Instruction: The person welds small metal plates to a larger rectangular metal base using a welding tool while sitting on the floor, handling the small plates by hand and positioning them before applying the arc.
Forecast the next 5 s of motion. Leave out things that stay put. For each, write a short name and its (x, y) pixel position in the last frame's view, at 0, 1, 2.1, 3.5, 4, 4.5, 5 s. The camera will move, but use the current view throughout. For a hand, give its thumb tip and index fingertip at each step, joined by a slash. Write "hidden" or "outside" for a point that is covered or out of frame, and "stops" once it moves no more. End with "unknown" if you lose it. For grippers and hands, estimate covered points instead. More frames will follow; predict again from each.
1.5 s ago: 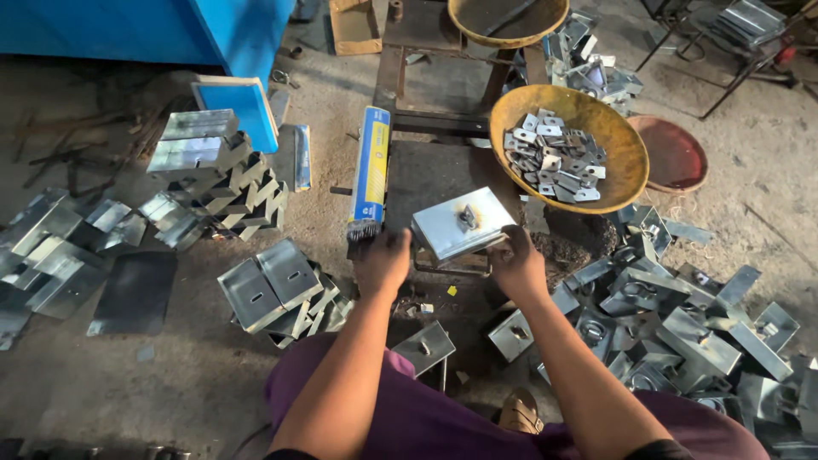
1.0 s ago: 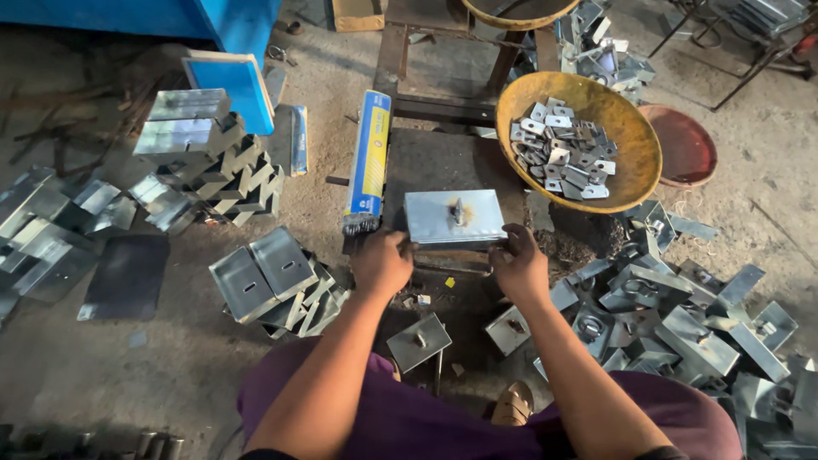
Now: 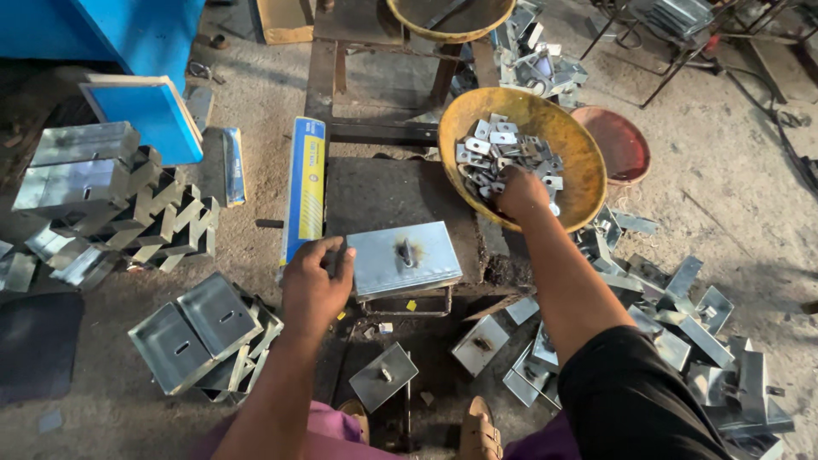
small metal plate with hole: hidden hidden (430, 293) (358, 294) (355, 281) (354, 273) (358, 272)
welding electrode holder with rod: hidden hidden hidden (752, 287) (648, 327) (582, 364) (563, 374)
left hand: (351, 250)/(338, 240) (351, 250)/(341, 241) (432, 292)/(431, 291) (358, 311)/(361, 307) (352, 292)/(356, 292) (354, 283)/(356, 286) (355, 282)/(358, 284)
right hand: (495, 195)/(502, 173) (518, 207)/(505, 189) (439, 281)/(434, 252) (743, 321)/(747, 311) (691, 345)/(649, 306) (541, 408)/(580, 355) (522, 412)/(554, 365)

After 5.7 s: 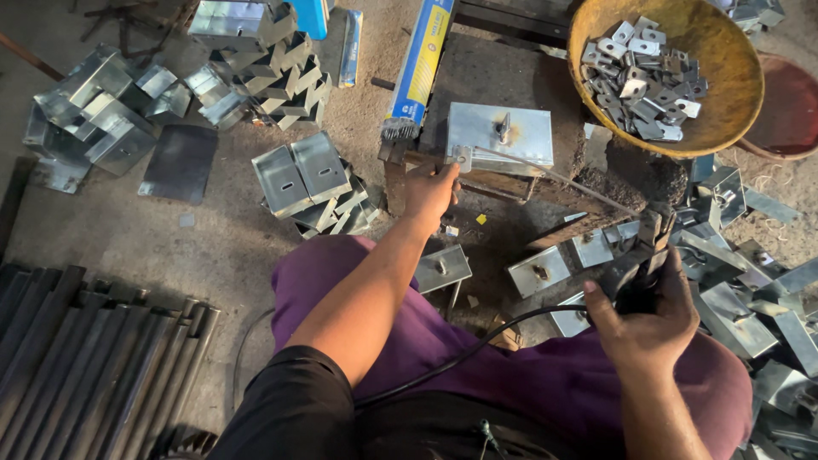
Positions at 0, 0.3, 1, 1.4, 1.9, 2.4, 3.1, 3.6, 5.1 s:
small metal plate with hole: (460, 158) (461, 158) hidden hidden (461, 154) (463, 152) (465, 149) (488, 147) (488, 147)
welding electrode holder with rod: (643, 256) (644, 256) (656, 247) (655, 245) (658, 244) (661, 242) (687, 231) (456, 306) (423, 267)
left hand: (457, 164)/(458, 171) (457, 165)/(457, 177) (452, 160)/(450, 166) (456, 160)/(457, 171) (458, 158)/(458, 162) (456, 161)/(454, 163) (465, 159)/(465, 172) (518, 252)/(505, 244) (511, 234)/(515, 231)
right hand: (591, 280)/(642, 246) (592, 280)/(629, 253) (605, 272)/(636, 249) (609, 269)/(636, 259) (611, 265)/(638, 260) (618, 263)/(640, 252) (630, 259)/(666, 239) (462, 336)/(471, 284) (428, 304)/(434, 246)

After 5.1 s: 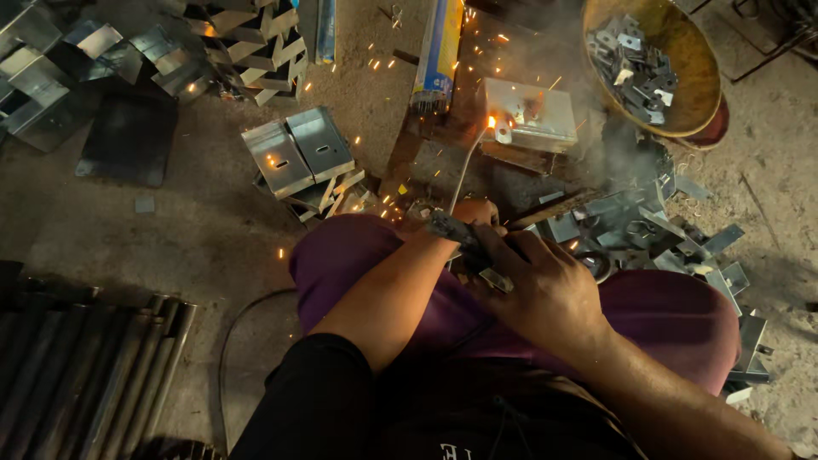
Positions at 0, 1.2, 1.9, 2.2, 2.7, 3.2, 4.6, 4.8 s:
rectangular metal box with center lug: (528, 115) (528, 115) (528, 115) (528, 115) (531, 139) (533, 124) (509, 125) (509, 125)
small metal plate with hole: (502, 133) (502, 133) (502, 133) (502, 133) (537, 116) (565, 101) hidden hidden
welding electrode holder with rod: (465, 245) (471, 239) (754, 172) (678, 232) (686, 238) (699, 238) (669, 199) (668, 201)
left hand: (491, 224)/(493, 222) (490, 219)/(490, 216) (485, 231)/(474, 227) (494, 208)/(493, 200) (517, 123)/(517, 120) (510, 106)/(498, 94) (454, 197)/(450, 198) (459, 185)/(455, 188)
right hand: (469, 283)/(480, 223) (464, 275)/(478, 218) (741, 181)/(743, 173) (724, 218)/(698, 215) (721, 233)/(701, 219) (722, 228)/(708, 222) (632, 208)/(671, 183) (630, 208)/(668, 182)

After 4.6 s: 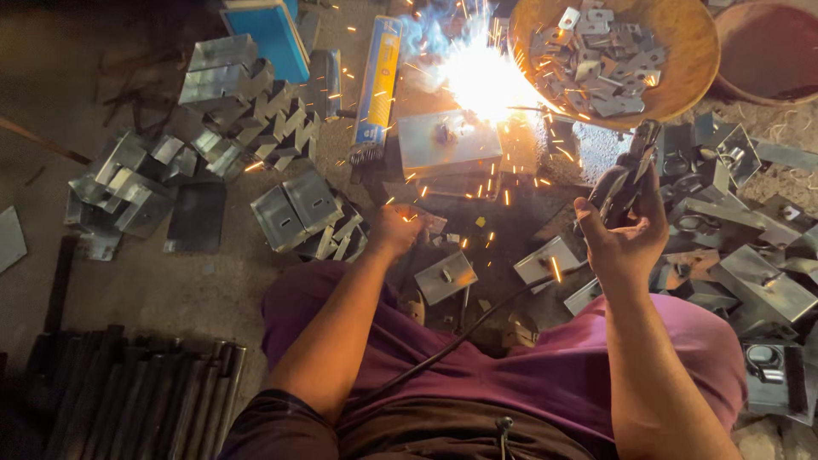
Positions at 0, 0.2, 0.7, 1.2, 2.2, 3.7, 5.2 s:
small metal plate with hole: (433, 224) (428, 214) (406, 179) (398, 174) (399, 174) (403, 174) (409, 163)
welding electrode holder with rod: (626, 181) (626, 184) (640, 190) (562, 232) (554, 239) (555, 232) (407, 289)
left hand: (430, 218)/(430, 219) (425, 208)/(425, 210) (405, 186)/(409, 187) (413, 182)/(379, 169) (416, 178)/(418, 185) (415, 172)/(418, 180) (488, 263)/(476, 257)
right hand: (582, 202)/(627, 161) (581, 202)/(621, 161) (589, 213)/(635, 179) (527, 258)/(569, 208) (521, 259)/(557, 221) (521, 251)/(548, 218) (418, 317)/(418, 274)

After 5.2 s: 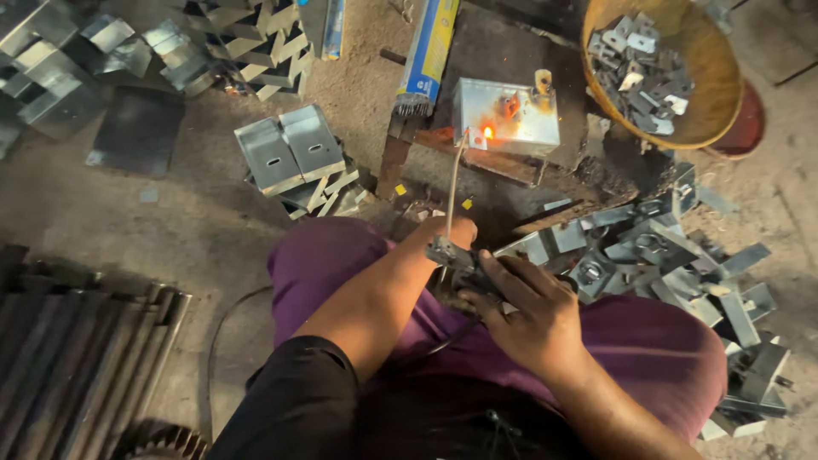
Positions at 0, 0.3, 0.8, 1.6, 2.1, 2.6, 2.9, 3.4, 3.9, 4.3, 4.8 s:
rectangular metal box with center lug: (507, 118) (507, 118) (507, 118) (507, 118) (507, 118) (507, 118) (507, 118) (507, 118) (515, 128) (525, 128) (683, 333)
small metal plate with hole: (543, 82) (543, 82) (543, 82) (543, 82) (543, 82) (543, 82) (543, 82) (543, 82) (565, 92) hidden hidden
welding electrode holder with rod: (465, 266) (451, 254) (438, 252) (436, 239) (431, 238) (433, 239) (437, 238) (704, 206) (724, 408) (675, 447) outside
left hand: (481, 255)/(469, 248) (484, 251)/(472, 243) (489, 247)/(478, 238) (507, 227)/(497, 215) (497, 224)/(488, 209) (497, 230)/(490, 212) (493, 237)/(487, 218) (510, 221)/(510, 206) (492, 155)/(493, 160) (482, 124)/(478, 123) (584, 285)/(572, 284)
right hand: (467, 295)/(486, 253) (454, 283)/(470, 239) (451, 278)/(450, 240) (450, 265)/(446, 223) (443, 269)/(448, 231) (442, 267)/(445, 227) (445, 263)/(448, 225) (715, 219)/(706, 220) (742, 398)/(716, 382) (668, 422)/(650, 413) outside

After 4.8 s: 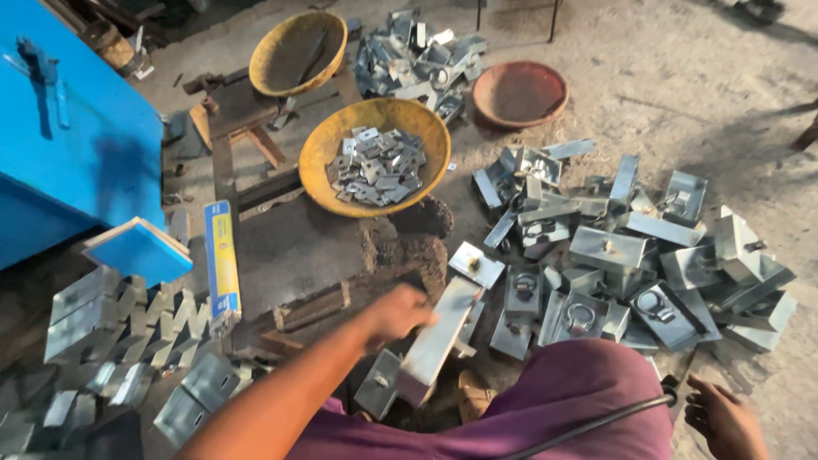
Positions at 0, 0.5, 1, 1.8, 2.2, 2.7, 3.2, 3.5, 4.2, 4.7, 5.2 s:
rectangular metal box with center lug: (437, 335) (396, 34) hidden hidden hidden hidden hidden hidden hidden hidden hidden
rectangular metal box with center lug: (607, 250) (607, 250) (607, 250) (607, 250) (604, 217) (593, 216) (596, 244) (588, 236) (425, 217) (263, 274) (273, 263)
left hand: (431, 311)/(428, 314) (355, 106)/(359, 121) (362, 261)/(355, 263) (364, 262)/(353, 260) (361, 267)/(349, 262) (363, 266)/(351, 264) (362, 267)/(350, 265) (362, 269)/(350, 264) (341, 252)/(337, 249) (223, 268)/(227, 267) (279, 278)/(266, 266)
right hand: (691, 370)/(684, 376) (751, 376)/(752, 384) (615, 238)/(615, 239) (629, 229)/(641, 221) (619, 246)/(636, 205) (615, 217)/(622, 204) (632, 216)/(621, 210) (608, 233)/(619, 220) (458, 189)/(458, 173) (283, 249)/(284, 233) (288, 250)/(289, 235)

